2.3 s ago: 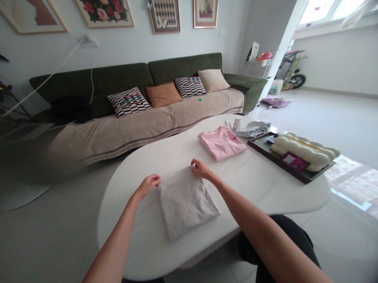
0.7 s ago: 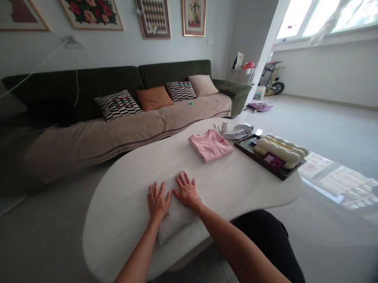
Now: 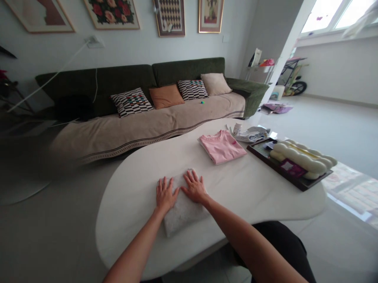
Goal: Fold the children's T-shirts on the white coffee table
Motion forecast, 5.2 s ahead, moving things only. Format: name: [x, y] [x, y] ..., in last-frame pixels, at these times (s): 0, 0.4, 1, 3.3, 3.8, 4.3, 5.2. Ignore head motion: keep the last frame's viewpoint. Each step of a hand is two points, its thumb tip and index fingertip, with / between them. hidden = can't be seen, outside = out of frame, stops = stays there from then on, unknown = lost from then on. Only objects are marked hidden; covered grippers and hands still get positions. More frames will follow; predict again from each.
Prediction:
white T-shirt with pale blue print: [184, 207] [181, 198] [187, 211] [226, 139] [226, 139] [223, 143] [225, 157]
folded pink T-shirt: [221, 147] [221, 147] [221, 147] [221, 147] [221, 147] [235, 150] [235, 171]
left hand: [177, 188]/[172, 179] [176, 182]/[172, 173] [177, 193]/[172, 184] [219, 148]/[214, 146] [222, 151]/[215, 143] [225, 157]/[221, 149] [173, 194]/[168, 189]
right hand: [182, 187]/[184, 175] [180, 180]/[183, 169] [181, 190]/[182, 177] [237, 142]/[237, 138] unknown

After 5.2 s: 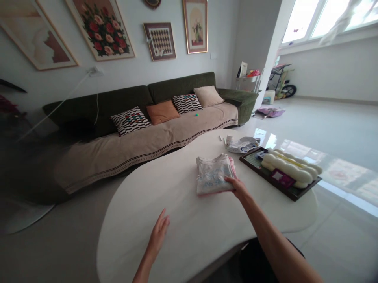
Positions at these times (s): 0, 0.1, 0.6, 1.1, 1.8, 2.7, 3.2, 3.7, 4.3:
white T-shirt with pale blue print: [214, 175] [204, 175] [117, 281] stops
folded pink T-shirt: [220, 191] [207, 188] [112, 271] [116, 269] stops
white T-shirt with colorful cartoon print: hidden [223, 160] [134, 223] [139, 223] [137, 226] [162, 210] [203, 227] [186, 210] [192, 177]
folded plain white garments: hidden hidden outside [119, 276] stops
left hand: [167, 216]/[164, 209] [149, 221]/[150, 216] [118, 239]/[117, 235] [133, 203]/[134, 196] [140, 210]/[144, 204] [120, 235]/[130, 228] [187, 174]/[187, 170] unknown
right hand: [223, 178]/[222, 175] [212, 172]/[212, 169] [135, 280]/[137, 251] [196, 263]/[188, 241] [192, 267]/[186, 236] [201, 190]/[197, 186] [197, 181]/[200, 181] [259, 183]/[253, 182] [238, 135]/[240, 135]

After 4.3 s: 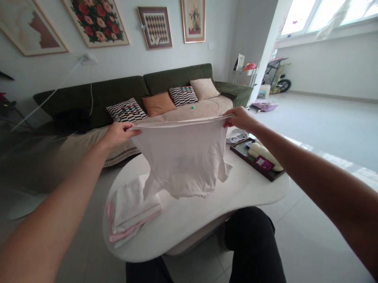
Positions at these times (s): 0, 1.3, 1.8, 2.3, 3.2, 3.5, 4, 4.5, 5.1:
white T-shirt with colorful cartoon print: [184, 157] [192, 169] [192, 148] [195, 131] [203, 184] [204, 184] [202, 184] [204, 183] [200, 181]
left hand: [144, 132]/[138, 135] [175, 136]/[173, 120] [140, 126]/[136, 126] [158, 142]/[158, 142] [189, 182]/[180, 173] [185, 168]/[181, 162] [188, 167]/[181, 160] stops
right hand: [224, 123]/[225, 123] [217, 137]/[218, 135] unknown

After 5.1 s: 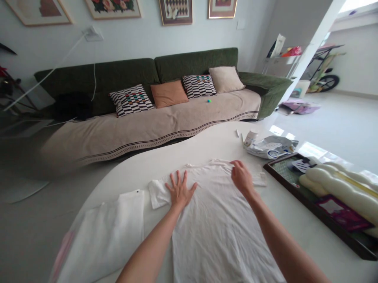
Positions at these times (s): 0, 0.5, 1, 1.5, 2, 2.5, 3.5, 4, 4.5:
white T-shirt with colorful cartoon print: [214, 220] [213, 223] [224, 225] [221, 225] [223, 243] [222, 229] [239, 227] [240, 227] [237, 224]
left hand: [196, 185]/[186, 173] [196, 185]/[186, 173] [196, 185]/[185, 173] [196, 273]/[191, 242] outside [156, 196]/[155, 189] [197, 162]/[197, 163] [200, 165]/[200, 163] [183, 174]/[185, 172]
right hand: [236, 168]/[232, 163] [206, 172]/[209, 161] unknown

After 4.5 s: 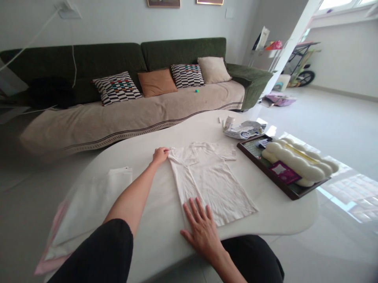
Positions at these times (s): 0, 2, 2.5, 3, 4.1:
white T-shirt with colorful cartoon print: [210, 186] [195, 192] [185, 195] stops
left hand: [168, 153]/[170, 152] [171, 157]/[175, 155] [170, 158]/[172, 156] [170, 159]/[170, 158] [188, 154]/[186, 148]
right hand: [187, 228]/[185, 206] [208, 145]/[210, 145] [194, 193]/[195, 182] [209, 221]/[202, 221] [197, 208]/[196, 189]

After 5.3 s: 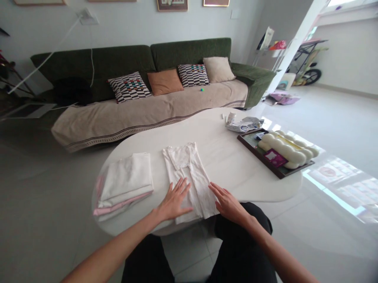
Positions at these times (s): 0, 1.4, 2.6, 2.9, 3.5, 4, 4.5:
white T-shirt with colorful cartoon print: [189, 182] [188, 176] [186, 175] [185, 185] [186, 186] [182, 174] [198, 173]
left hand: [192, 210]/[192, 184] [169, 162]/[169, 163] [182, 171]/[173, 160] [182, 182]/[171, 171] [159, 214]/[161, 203] [153, 210]/[157, 202] [158, 210]/[161, 202]
right hand: [219, 204]/[208, 186] [197, 157]/[196, 157] unknown

